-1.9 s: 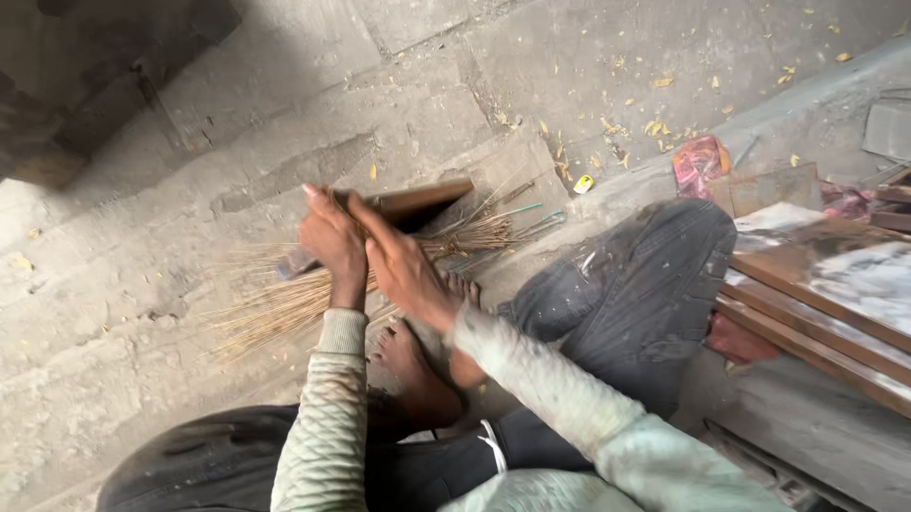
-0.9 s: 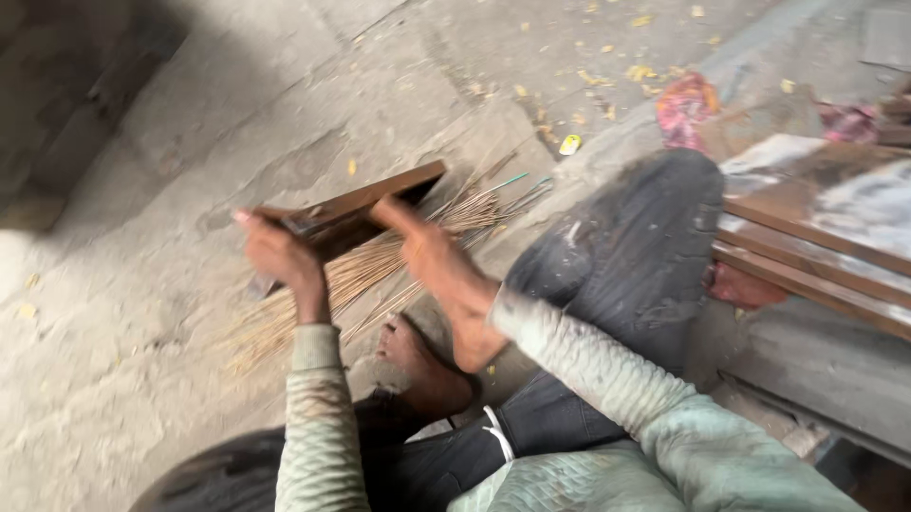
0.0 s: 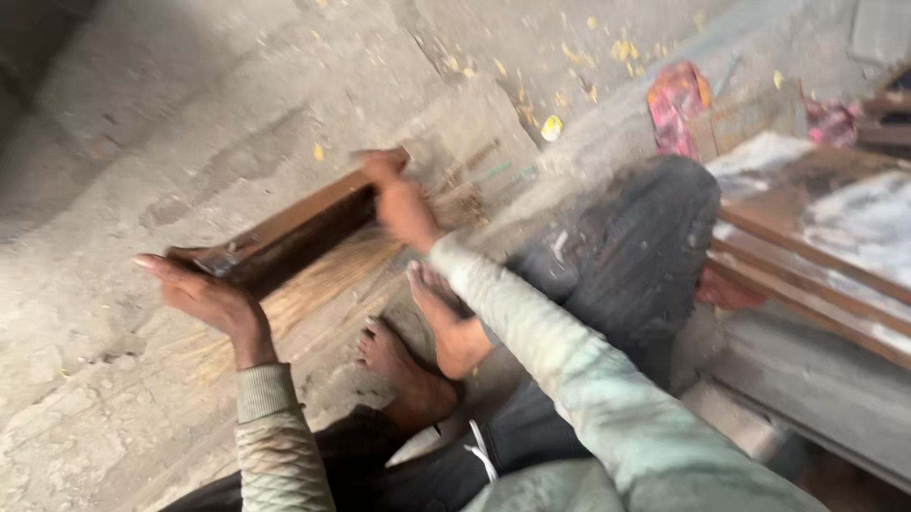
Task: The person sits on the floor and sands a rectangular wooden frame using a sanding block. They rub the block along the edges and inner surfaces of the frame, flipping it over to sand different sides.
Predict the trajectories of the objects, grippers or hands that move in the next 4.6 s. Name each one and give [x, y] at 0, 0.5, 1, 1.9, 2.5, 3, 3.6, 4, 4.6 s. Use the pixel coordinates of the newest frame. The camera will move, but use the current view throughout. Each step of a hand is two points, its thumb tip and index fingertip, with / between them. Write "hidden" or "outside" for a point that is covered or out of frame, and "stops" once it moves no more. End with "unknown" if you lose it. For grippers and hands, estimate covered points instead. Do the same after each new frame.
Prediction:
brown rectangular tray-like frame: [302, 235] [320, 231] [352, 247] [386, 216] [386, 237] [389, 236] [378, 236] [330, 212] [335, 264]
brown sandpaper piece: [364, 161] [423, 198] [384, 227] [374, 251] [367, 267] [380, 248] hidden hidden [322, 218]
left hand: [147, 271]/[204, 276] [305, 215]/[252, 195] [303, 200]/[250, 178] [367, 269]/[356, 231] [361, 273]/[360, 245] [359, 274]/[366, 252] [356, 269]/[356, 253] [269, 278]/[256, 225] [312, 276]/[277, 269]
right hand: [393, 191]/[380, 161] [430, 198]/[422, 180] [392, 279]/[378, 229] [435, 255]/[392, 221] [425, 262]/[392, 225] [441, 255]/[409, 216] [432, 255]/[403, 219] [427, 173]/[417, 125] [367, 238]/[326, 214]

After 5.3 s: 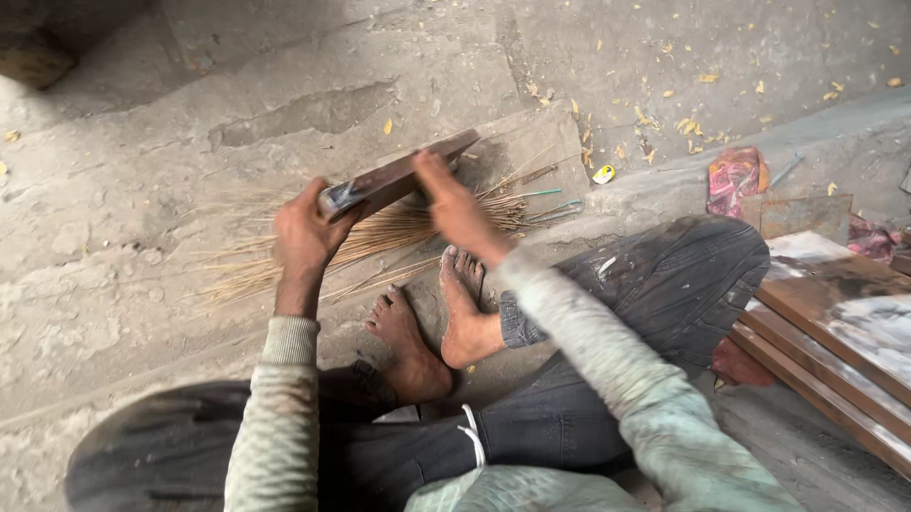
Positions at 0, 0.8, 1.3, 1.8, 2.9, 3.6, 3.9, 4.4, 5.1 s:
brown rectangular tray-like frame: [399, 178] [402, 176] [396, 191] [391, 185] [402, 182] [410, 165] [405, 173] [349, 162] [433, 198]
brown sandpaper piece: [423, 168] [424, 148] [447, 144] [466, 140] [435, 159] [361, 176] [549, 155] [459, 62] [454, 165]
left hand: [366, 201]/[335, 201] [362, 202]/[335, 210] [358, 219]/[319, 223] [341, 226]/[300, 237] [369, 204]/[331, 206] [363, 197]/[329, 203] [364, 200]/[333, 198] [229, 202]/[137, 155] [404, 213]/[393, 202]
right hand: [436, 201]/[407, 158] [448, 194]/[422, 147] [452, 190]/[441, 154] [465, 177]/[456, 143] [428, 205]/[404, 161] [430, 209]/[407, 171] [534, 161]/[538, 141] [480, 133]/[485, 67] [486, 209]/[464, 154]

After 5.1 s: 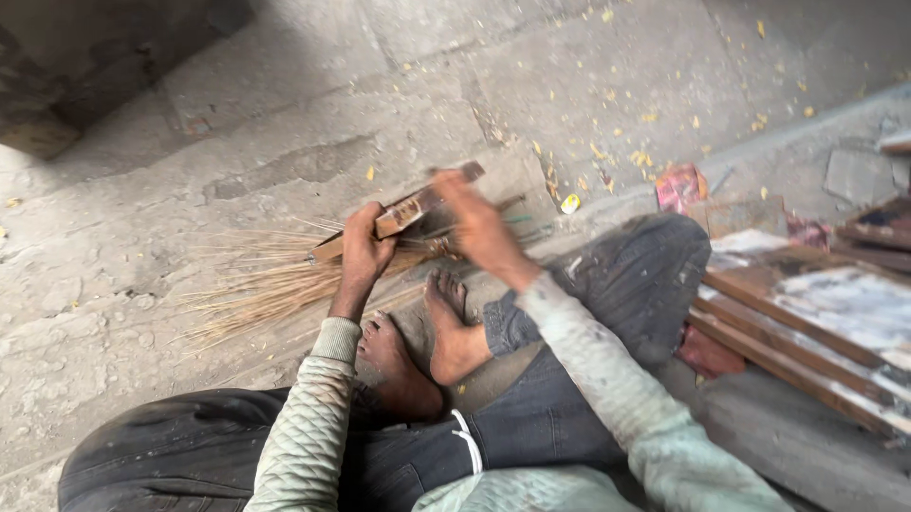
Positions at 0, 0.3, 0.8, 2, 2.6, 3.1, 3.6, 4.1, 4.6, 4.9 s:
brown rectangular tray-like frame: [416, 213] [408, 208] [404, 205] [411, 203] [406, 208] [400, 210] [411, 209] [371, 201] [362, 173] [363, 216]
brown sandpaper piece: [434, 179] [424, 196] hidden [463, 154] [456, 156] [484, 151] [507, 147] [460, 196] [485, 161] [443, 145]
left hand: [389, 229]/[379, 219] [418, 217]/[391, 210] [405, 220]/[386, 212] [403, 224]/[381, 221] [400, 223]/[388, 212] [403, 221]/[384, 209] [403, 229]/[382, 219] [398, 282]/[413, 268] [188, 197]/[145, 71] [250, 185]/[214, 139]
right hand: [466, 218]/[443, 169] [437, 223]/[418, 177] [445, 234]/[413, 191] [472, 204]/[446, 162] [461, 199]/[439, 163] [444, 244]/[400, 200] [509, 164]/[495, 137] [454, 200]/[446, 200] [466, 183]/[459, 148] [463, 161]/[454, 119]

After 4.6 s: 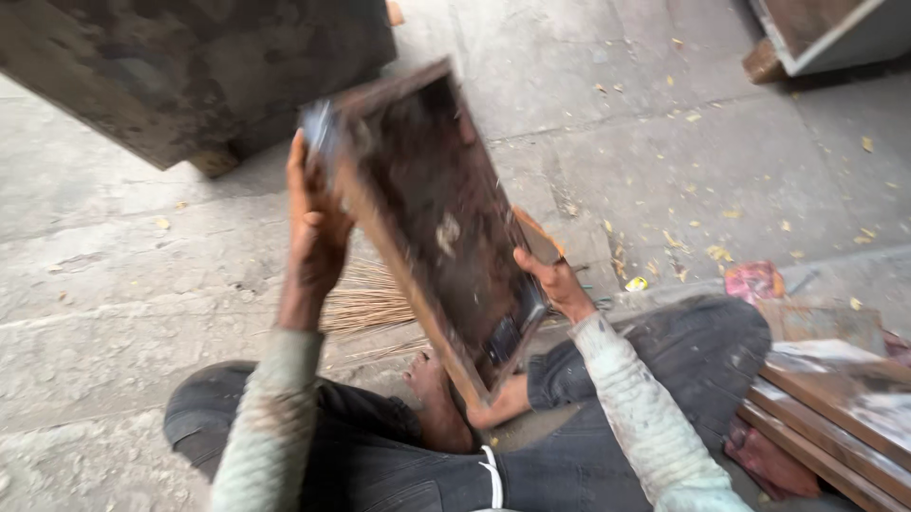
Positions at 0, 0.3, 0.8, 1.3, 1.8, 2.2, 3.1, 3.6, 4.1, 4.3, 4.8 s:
brown rectangular tray-like frame: [434, 228] [431, 259] [443, 279] [431, 265] [409, 291] [417, 288] [399, 226] [413, 254] [420, 240] [426, 245] [420, 240]
brown sandpaper piece: [535, 235] [502, 216] [481, 194] [522, 205] [448, 219] [391, 253] [397, 245] [386, 259] [365, 254] [365, 262] [381, 269]
left hand: [316, 221]/[303, 135] [355, 221]/[335, 186] [400, 248]/[383, 206] [412, 244]/[395, 222] [372, 238]/[359, 230] [355, 254]/[361, 236] [374, 220]/[348, 207] [342, 241]/[343, 225] [330, 234]/[358, 224] [333, 236]/[363, 235] [319, 231]/[359, 233]
right hand: [517, 250]/[514, 221] [517, 231]/[515, 197] [492, 218]/[485, 179] [528, 225]/[529, 182] [453, 251]/[444, 213] [411, 269]/[400, 235] [399, 258]/[392, 226] [402, 278]/[393, 250] [368, 288]/[361, 244] stops

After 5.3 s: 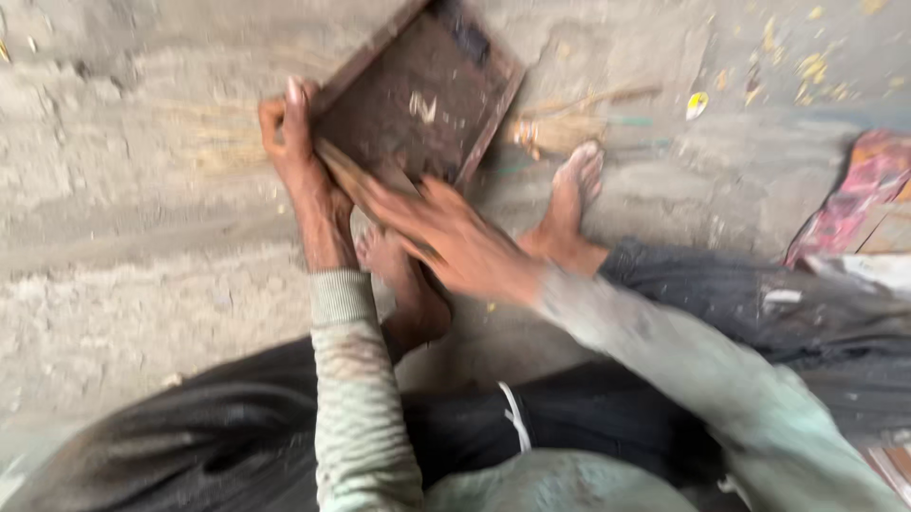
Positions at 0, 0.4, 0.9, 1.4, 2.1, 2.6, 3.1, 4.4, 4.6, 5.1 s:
brown rectangular tray-like frame: [417, 107] [415, 117] [409, 127] [408, 111] outside outside [812, 310] [663, 317] [656, 348] [653, 271]
brown sandpaper piece: [356, 182] [410, 232] [418, 246] [405, 145] hidden outside [698, 73] [515, 210] [836, 6] outside
left hand: [294, 92]/[304, 108] [295, 101]/[298, 119] [291, 107]/[293, 125] [307, 108]/[279, 82] [471, 228]/outside [866, 260]/[870, 25] [674, 269]/[663, 4] [460, 341]/[455, 174] [460, 364]/[445, 203] [478, 314]/[461, 263]
right hand: [398, 239]/[367, 192] [428, 266]/[394, 228] [425, 267]/[395, 230] [433, 191]/[406, 147] unknown

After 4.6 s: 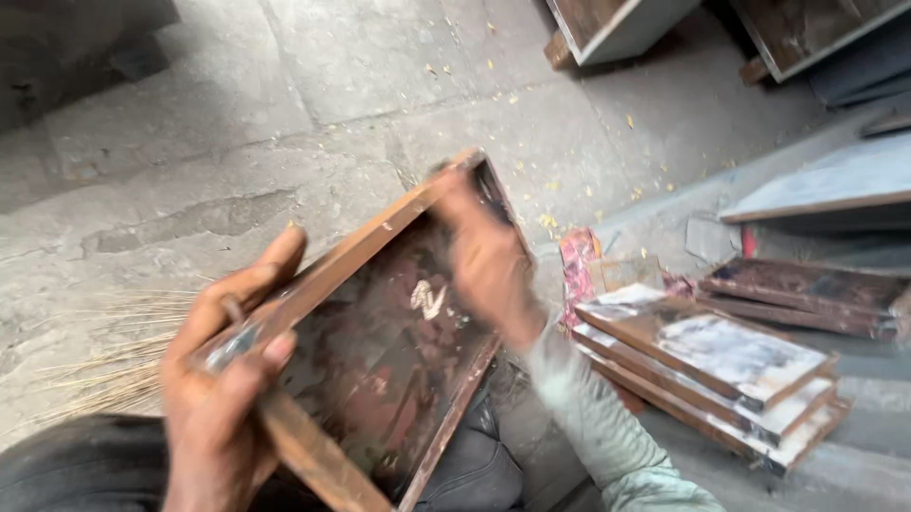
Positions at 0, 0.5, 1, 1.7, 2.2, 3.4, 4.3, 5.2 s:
brown rectangular tray-like frame: [391, 327] [412, 309] [409, 284] [356, 321] [386, 286] [428, 138] [405, 306] [396, 327]
brown sandpaper piece: [444, 179] [436, 175] [359, 258] [409, 193] [381, 206] outside [424, 150] [328, 286]
left hand: [278, 347]/[266, 271] [304, 351]/[288, 318] [321, 324]/[298, 270] [273, 309]/[290, 251] [279, 323]/[265, 278] [300, 207]/outside [338, 329]/[272, 271] [349, 350]/[300, 257]
right hand: [454, 223]/[418, 186] [486, 202]/[454, 160] [435, 278]/[391, 240] [444, 242]/[410, 199] [454, 208]/[421, 169] outside [448, 209]/[401, 151] [384, 299]/[341, 269]

